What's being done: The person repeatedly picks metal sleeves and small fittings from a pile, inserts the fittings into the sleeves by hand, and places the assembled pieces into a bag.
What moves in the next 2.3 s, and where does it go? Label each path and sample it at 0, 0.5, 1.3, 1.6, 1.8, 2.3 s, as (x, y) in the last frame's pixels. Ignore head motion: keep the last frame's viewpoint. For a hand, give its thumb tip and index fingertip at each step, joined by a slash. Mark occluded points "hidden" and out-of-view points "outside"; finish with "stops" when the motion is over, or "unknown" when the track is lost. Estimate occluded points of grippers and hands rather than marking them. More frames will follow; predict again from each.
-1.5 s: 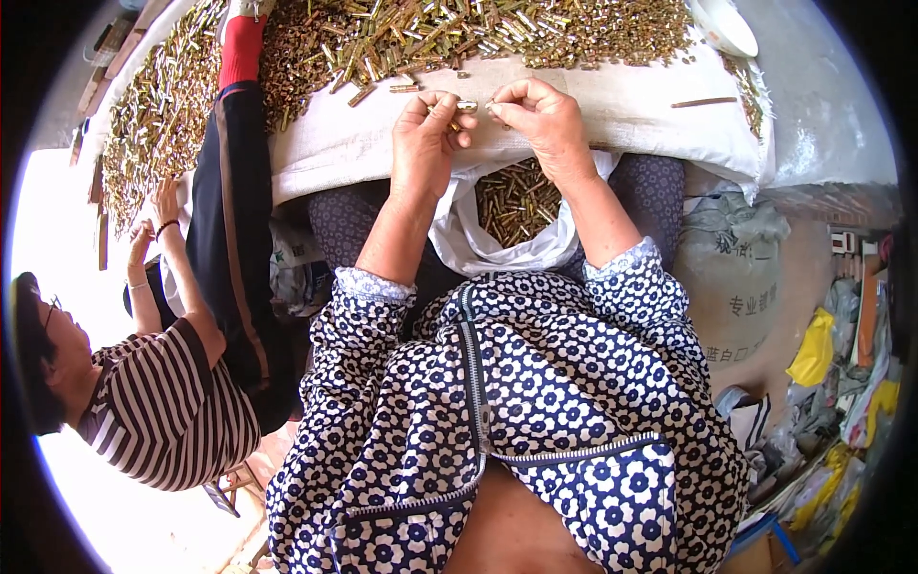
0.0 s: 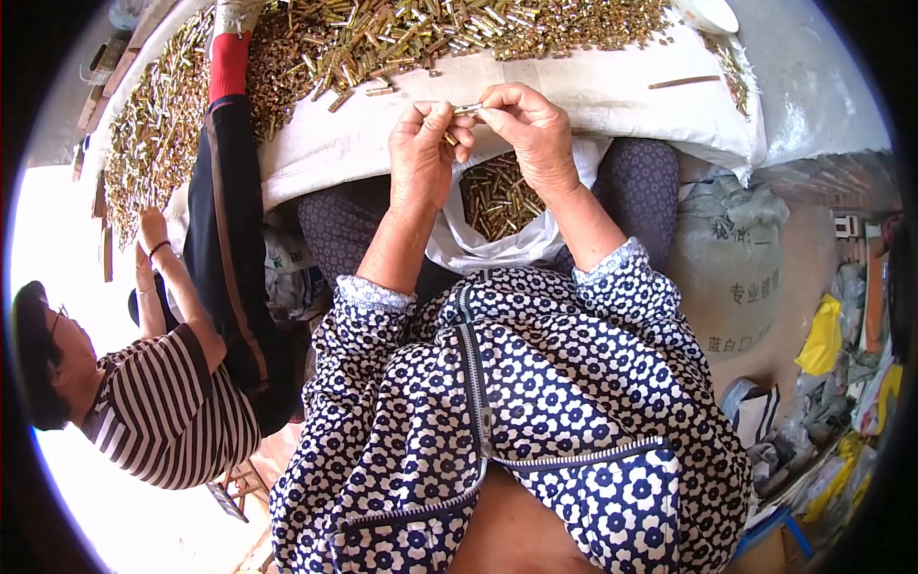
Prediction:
brass-colored metal sleeve: (465, 109) (461, 113) (456, 118) (454, 120) (448, 119) hidden
left hand: (440, 103)/(446, 110) (438, 107)/(442, 115) (457, 112)/(444, 109) (449, 110)/(446, 116) (435, 110)/(438, 117) (435, 114)/(431, 109)

